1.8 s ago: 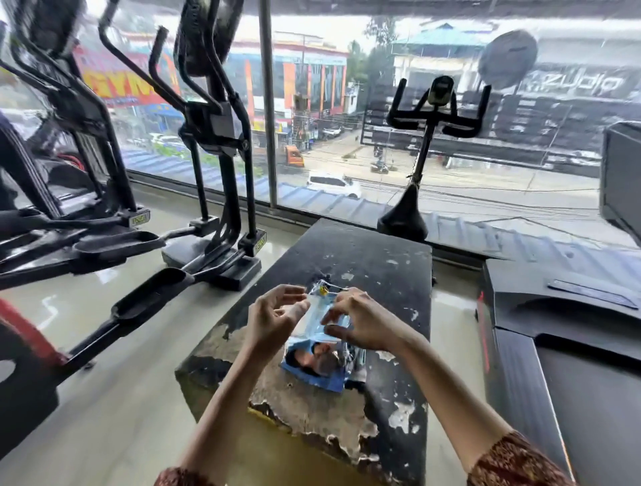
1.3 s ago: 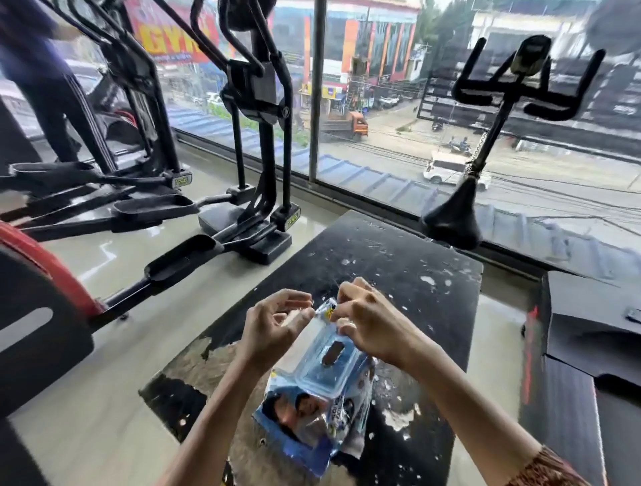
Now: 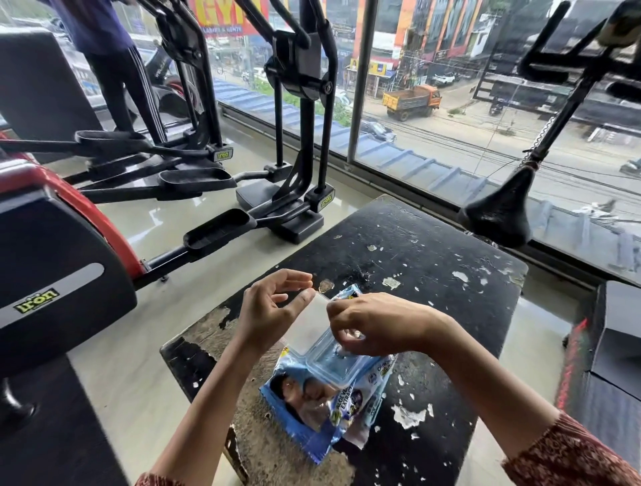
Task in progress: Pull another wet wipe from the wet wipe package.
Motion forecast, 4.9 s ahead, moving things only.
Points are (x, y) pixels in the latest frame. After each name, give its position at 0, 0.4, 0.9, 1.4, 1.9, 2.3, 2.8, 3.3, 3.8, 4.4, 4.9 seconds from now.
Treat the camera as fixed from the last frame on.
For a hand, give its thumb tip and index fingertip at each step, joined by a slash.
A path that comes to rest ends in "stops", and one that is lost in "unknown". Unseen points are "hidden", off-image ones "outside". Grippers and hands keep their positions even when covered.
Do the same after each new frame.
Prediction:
white wet wipe: (348, 341) (343, 345) (345, 337) (346, 321) (350, 318) (346, 312) (347, 309) (354, 296) (374, 286) (478, 304) (605, 480)
left hand: (313, 293)/(315, 281) (317, 295)/(318, 284) (319, 296)/(319, 285) (323, 295)/(320, 285) (322, 298)/(323, 286) (324, 296)/(323, 285) (322, 295)/(323, 284) (326, 291)/(324, 280) (326, 286)/(327, 274) (370, 284)/(375, 272) (517, 357)/(528, 347)
right hand: (339, 343)/(345, 343) (350, 334)/(348, 335) (346, 317)/(343, 316) (341, 303)/(336, 297) (349, 283)/(356, 294) (338, 299)/(345, 297) (338, 280)/(346, 292) (353, 254)/(351, 257) (400, 222)/(392, 233) (501, 214)/(504, 236) (632, 361)/outside

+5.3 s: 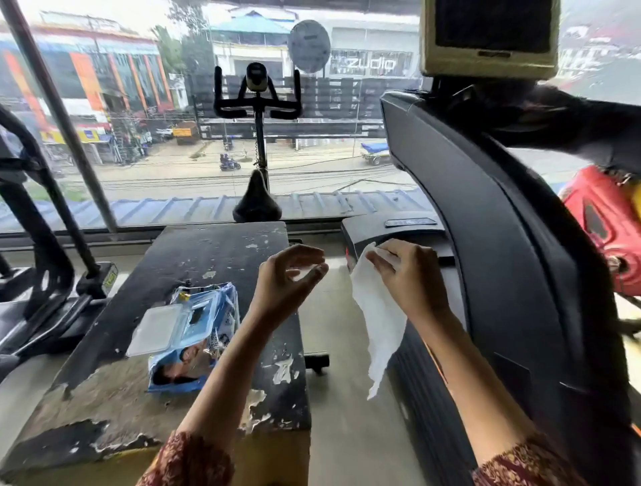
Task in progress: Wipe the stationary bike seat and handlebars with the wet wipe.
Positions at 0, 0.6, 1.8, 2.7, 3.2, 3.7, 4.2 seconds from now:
white wet wipe: (379, 313) outside hidden hidden outside outside outside
left hand: (329, 268)/(327, 258) outside unknown
right hand: (367, 250)/(377, 256) outside unknown

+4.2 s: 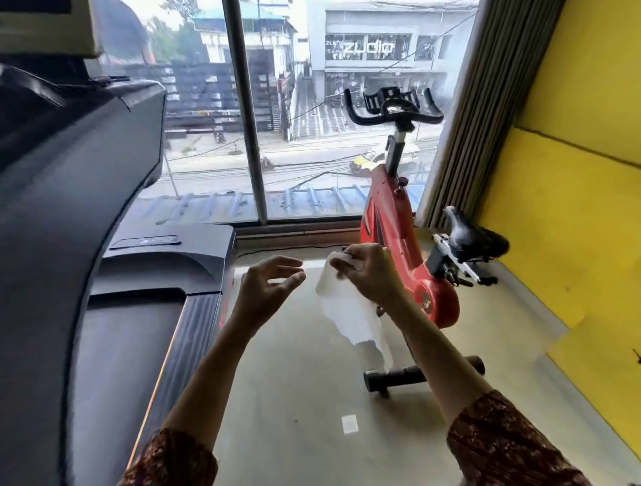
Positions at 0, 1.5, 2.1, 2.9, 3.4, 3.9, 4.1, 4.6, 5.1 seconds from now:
white wet wipe: (350, 306) (403, 171) (425, 176) (433, 179) (420, 174) (426, 179) (424, 182) (430, 180) (432, 172)
left hand: (303, 274)/(303, 265) (404, 158)/(406, 151) (426, 173)/(441, 168) (430, 168)/(431, 172) (434, 160)/(432, 162) (428, 167)/(432, 161) (428, 167)/(433, 168) (427, 173)/(424, 167) (440, 159)/(442, 165)
right hand: (332, 260)/(339, 269) (406, 159)/(410, 166) (437, 161)/(434, 171) (461, 162)/(459, 163) (430, 172)/(440, 184) (436, 177)/(444, 174) (427, 183)/(439, 178) (441, 178)/(446, 185) (430, 169)/(440, 167)

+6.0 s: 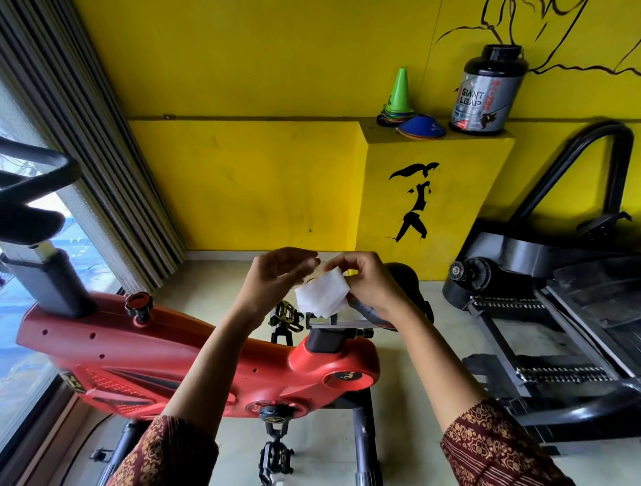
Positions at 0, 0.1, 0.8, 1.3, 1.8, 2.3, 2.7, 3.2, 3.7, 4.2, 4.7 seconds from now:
white wet wipe: (322, 293) (325, 292) (340, 271) (368, 290) (389, 277) (380, 268) (375, 265) (392, 261) (385, 266) (373, 269) (375, 266)
left hand: (316, 263)/(318, 257) (321, 288)/(320, 267) (308, 281)/(301, 272) (314, 301)/(310, 294) (339, 304)/(340, 298) (342, 271)/(342, 265) (339, 268)/(339, 262) (353, 271)/(353, 264) (354, 277)/(350, 276) (353, 292)/(343, 273) (358, 291)/(346, 273)
right hand: (328, 281)/(323, 272) (329, 282)/(323, 270) (342, 266)/(345, 263) (369, 283)/(370, 273) (398, 288)/(392, 273) (378, 270)/(379, 266) (380, 260)/(377, 271) (397, 259)/(389, 261) (387, 274)/(385, 266) (375, 270)/(373, 270) (369, 269)/(367, 276)

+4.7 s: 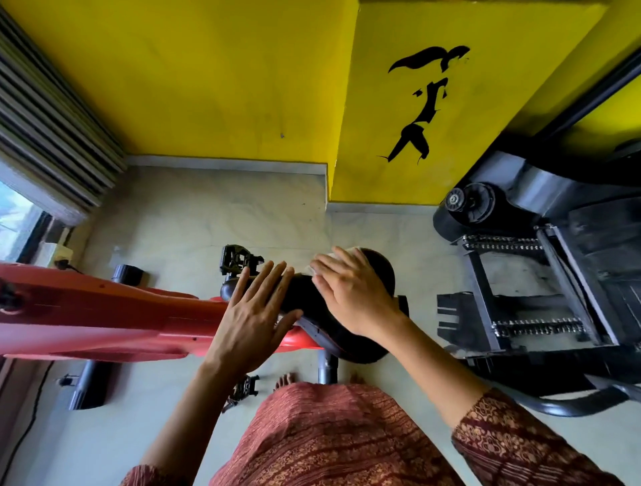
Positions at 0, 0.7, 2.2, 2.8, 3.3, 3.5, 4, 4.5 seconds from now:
white wet wipe: (333, 258) (390, 283) (319, 273) (283, 284) (307, 274) (261, 282) (333, 265) (381, 264)
left hand: (299, 306)/(287, 268) (334, 308)/(326, 270) (267, 308)/(260, 277) (239, 324)/(225, 291) (230, 318)/(219, 290) (239, 310)/(229, 282) (320, 303)/(321, 280) (345, 330)/(361, 296)
right hand: (321, 269)/(322, 267) (386, 296)/(390, 276) (304, 288)/(302, 278) (294, 281)/(295, 275) (312, 282)/(313, 267) (260, 280)/(267, 277) (348, 272)/(346, 256) (384, 277)/(386, 259)

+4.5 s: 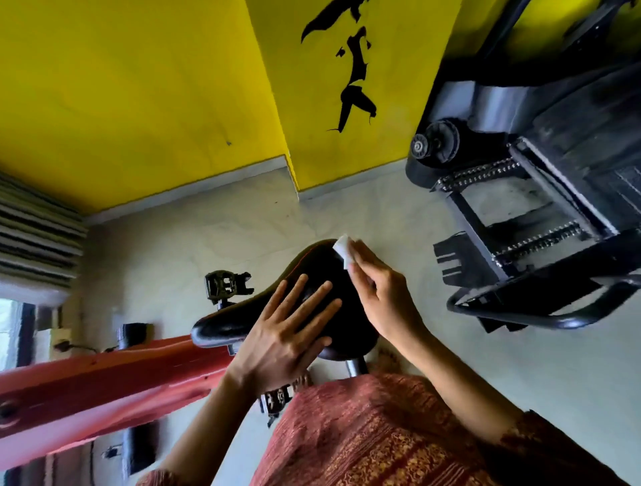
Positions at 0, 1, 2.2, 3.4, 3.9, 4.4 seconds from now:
white wet wipe: (345, 251) (299, 338) (373, 358) (299, 344) (273, 330) (283, 324)
left hand: (327, 331)/(332, 292) (262, 351)/(282, 304) (328, 330)/(353, 280) (257, 342)/(280, 303) (199, 352)/(209, 317) (193, 349)/(199, 322)
right hand: (350, 264)/(350, 243) (296, 353)/(287, 335) (378, 329)/(365, 353) (317, 366)/(305, 342) (286, 352)/(282, 319) (289, 340)/(292, 315)

